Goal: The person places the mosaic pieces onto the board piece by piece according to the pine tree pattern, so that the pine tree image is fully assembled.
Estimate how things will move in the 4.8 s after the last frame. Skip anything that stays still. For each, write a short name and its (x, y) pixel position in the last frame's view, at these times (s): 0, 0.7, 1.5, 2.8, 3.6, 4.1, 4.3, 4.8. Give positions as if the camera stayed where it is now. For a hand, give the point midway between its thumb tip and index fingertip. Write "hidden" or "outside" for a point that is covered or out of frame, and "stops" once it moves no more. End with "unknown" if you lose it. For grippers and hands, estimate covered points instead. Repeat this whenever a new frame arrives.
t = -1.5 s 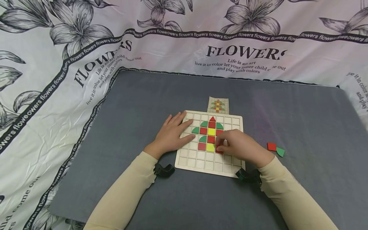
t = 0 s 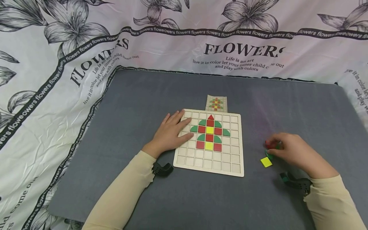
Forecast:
green quarter-circle tile: (269, 155) (267, 153) (216, 141) (192, 145) stops
right hand: (267, 149) (266, 153) (220, 143) (195, 142) (258, 142) (276, 150) (279, 150) (280, 151)

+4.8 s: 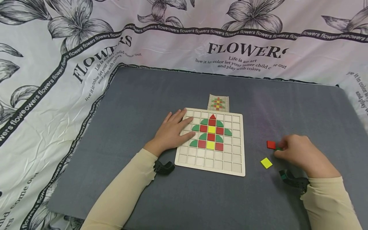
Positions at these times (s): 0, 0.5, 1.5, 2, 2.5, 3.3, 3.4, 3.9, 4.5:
green quarter-circle tile: (279, 149) (267, 143) (227, 147) stops
red square tile: (271, 145) (271, 145) (271, 145) (271, 145) (271, 144) (243, 147) (234, 149) (211, 154) (210, 154)
right hand: (281, 151) (267, 142) (229, 148) (245, 142) (269, 143) (242, 150) (235, 152) (212, 156) (230, 157)

